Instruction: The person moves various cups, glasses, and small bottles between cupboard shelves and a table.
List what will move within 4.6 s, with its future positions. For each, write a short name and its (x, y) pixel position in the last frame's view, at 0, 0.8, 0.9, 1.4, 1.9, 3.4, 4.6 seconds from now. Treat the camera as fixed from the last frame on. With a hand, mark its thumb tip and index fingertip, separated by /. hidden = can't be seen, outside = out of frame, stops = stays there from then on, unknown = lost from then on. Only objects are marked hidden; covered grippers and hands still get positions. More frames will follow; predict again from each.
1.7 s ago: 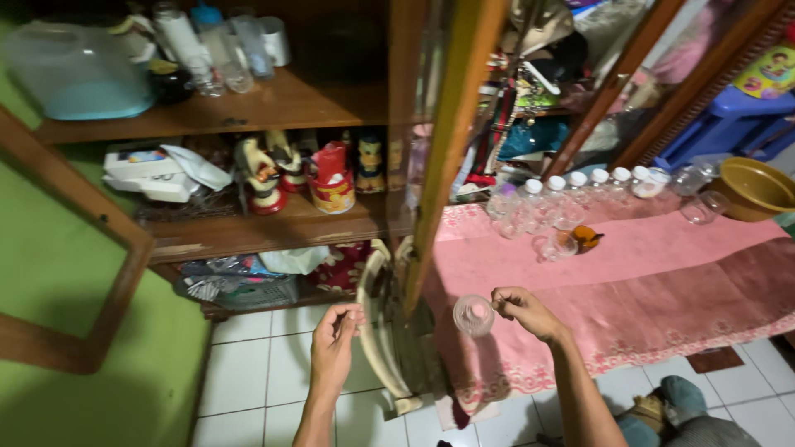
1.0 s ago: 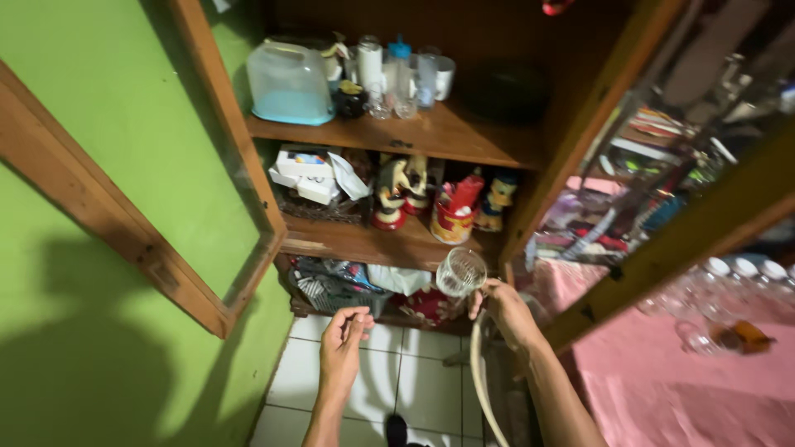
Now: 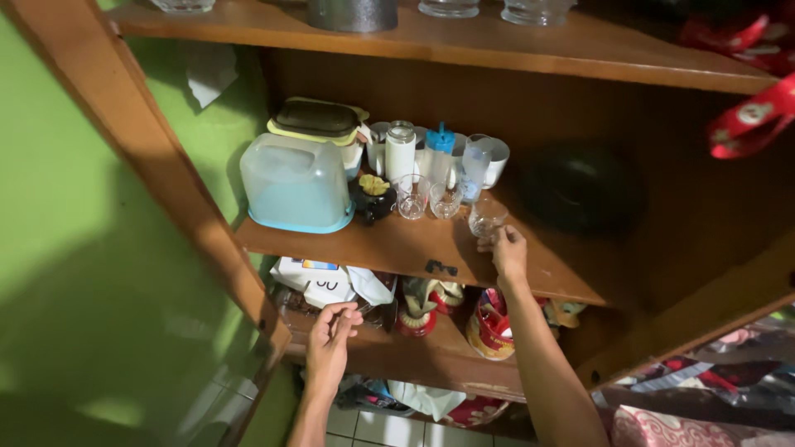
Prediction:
clear glass teacup: (487, 219) (500, 204) (502, 202) (504, 193) stops
left hand: (348, 311)/(355, 307) (350, 300)/(356, 296) (349, 301)/(355, 297) (347, 310)/(354, 305) (398, 393)/(404, 383) outside outside
right hand: (497, 228)/(488, 232) (504, 215)/(498, 221) (504, 213)/(499, 219) (504, 216)/(513, 221) (550, 350)/(540, 353) outside outside

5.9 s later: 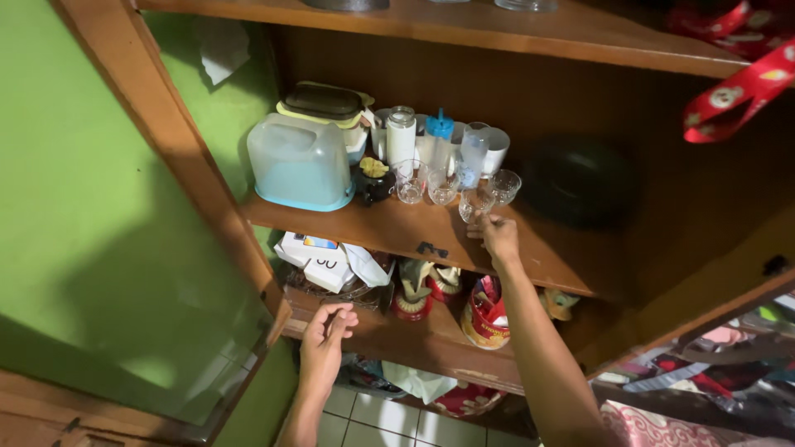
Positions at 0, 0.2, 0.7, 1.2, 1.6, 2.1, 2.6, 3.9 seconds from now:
left hand: (343, 312)/(350, 307) (341, 311)/(348, 306) (327, 322)/(334, 316) (335, 388)/(345, 377) outside outside outside outside
right hand: (478, 211)/(472, 221) (477, 210)/(471, 219) (478, 205)/(483, 217) (502, 322)/(492, 334) outside outside outside outside

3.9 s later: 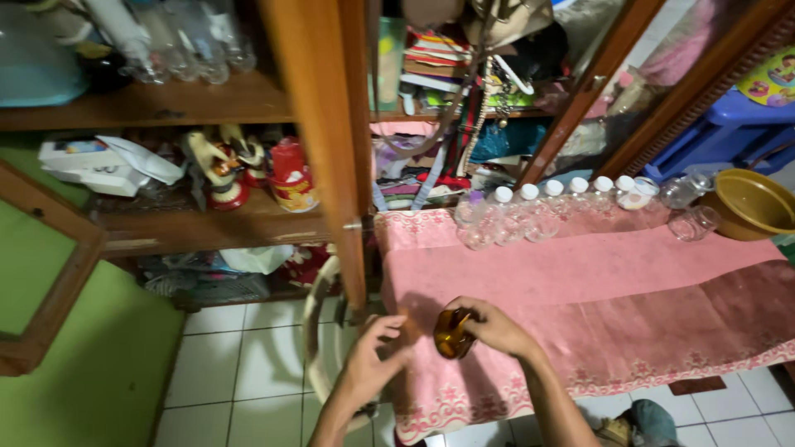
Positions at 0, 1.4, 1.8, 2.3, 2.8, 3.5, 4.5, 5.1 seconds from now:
amber glass cup: (453, 333) (99, 230) (145, 113) (183, 109) (186, 95) (157, 74) stops
left hand: (407, 352)/(401, 322) (80, 257)/(76, 232) (61, 209)/(76, 199) (72, 200)/(86, 191) (75, 203)/(91, 194) (84, 228)/(102, 216) (288, 303)/(307, 296) (328, 304)/(339, 296)
right hand: (466, 327)/(447, 316) (160, 227)/(161, 233) (178, 125)/(180, 132) (208, 115)/(214, 123) (197, 106)/(214, 118) (194, 146)/(206, 149) (435, 281)/(431, 294) (466, 245)/(473, 236)

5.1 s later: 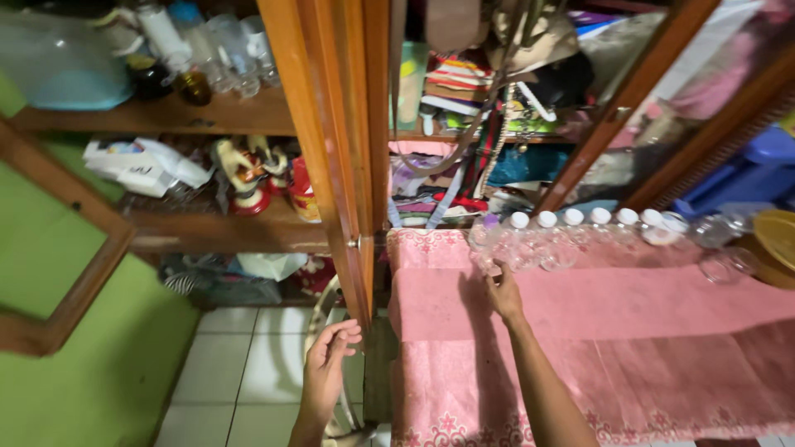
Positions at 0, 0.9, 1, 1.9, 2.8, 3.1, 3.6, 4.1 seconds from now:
clear glass teacup: (487, 261) (417, 368) (392, 384) (137, 338) (151, 115) (159, 108) (170, 106) (150, 91)
left hand: (343, 331)/(355, 323) (379, 374)/(377, 341) (373, 394)/(375, 349) (180, 373)/(132, 325) (136, 211)/(107, 181) (125, 218)/(100, 191) (117, 226)/(90, 201) (112, 253)/(88, 226)
right hand: (486, 274)/(493, 264) (448, 374)/(448, 367) (427, 388)/(423, 378) (172, 350)/(189, 326) (157, 135)/(174, 105) (164, 126)/(183, 97) (171, 121)/(200, 109) (160, 161)/(186, 144)

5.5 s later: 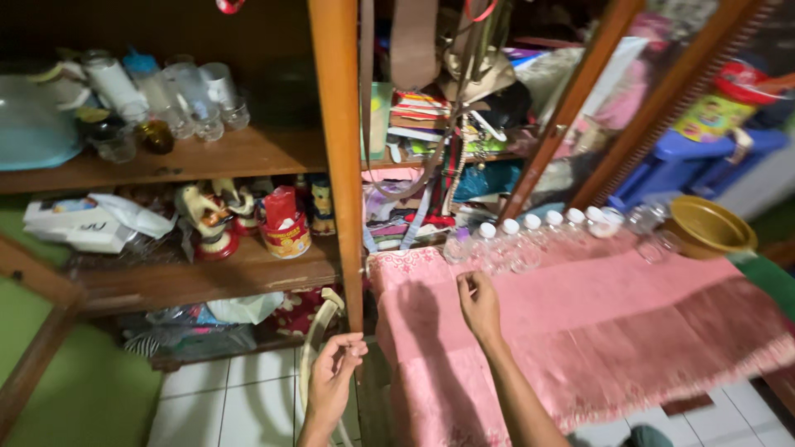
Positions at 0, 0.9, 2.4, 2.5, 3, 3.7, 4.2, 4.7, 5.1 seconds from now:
clear bottle with purple cap: (458, 246) (463, 257) outside outside outside outside outside outside outside
left hand: (356, 348)/(360, 338) (330, 364)/(332, 353) (70, 393)/(33, 347) (28, 356)/outside outside outside outside outside outside
right hand: (462, 278)/(461, 281) (464, 253)/(465, 248) (77, 403)/(59, 324) (43, 363)/(30, 288) outside outside outside outside (102, 214)/(102, 202)

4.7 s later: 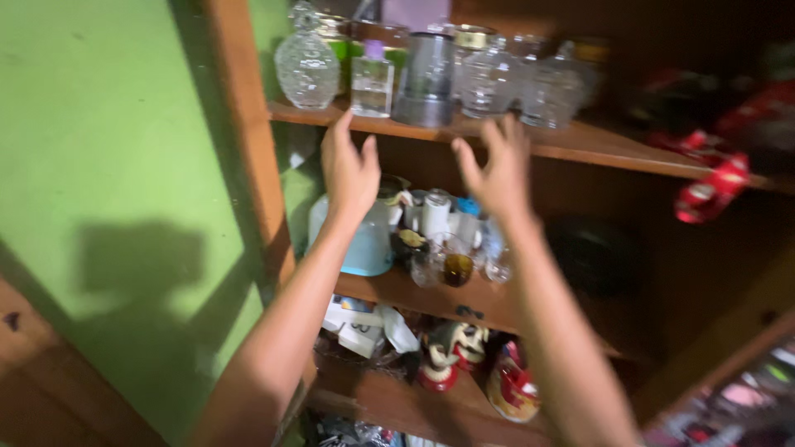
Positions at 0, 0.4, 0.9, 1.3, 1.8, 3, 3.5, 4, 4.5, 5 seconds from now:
left hand: (369, 140)/(347, 110) (374, 351)/(378, 331) outside outside outside outside outside outside outside outside
right hand: (459, 146)/(474, 132) (489, 383)/(491, 368) outside outside outside outside outside outside outside outside

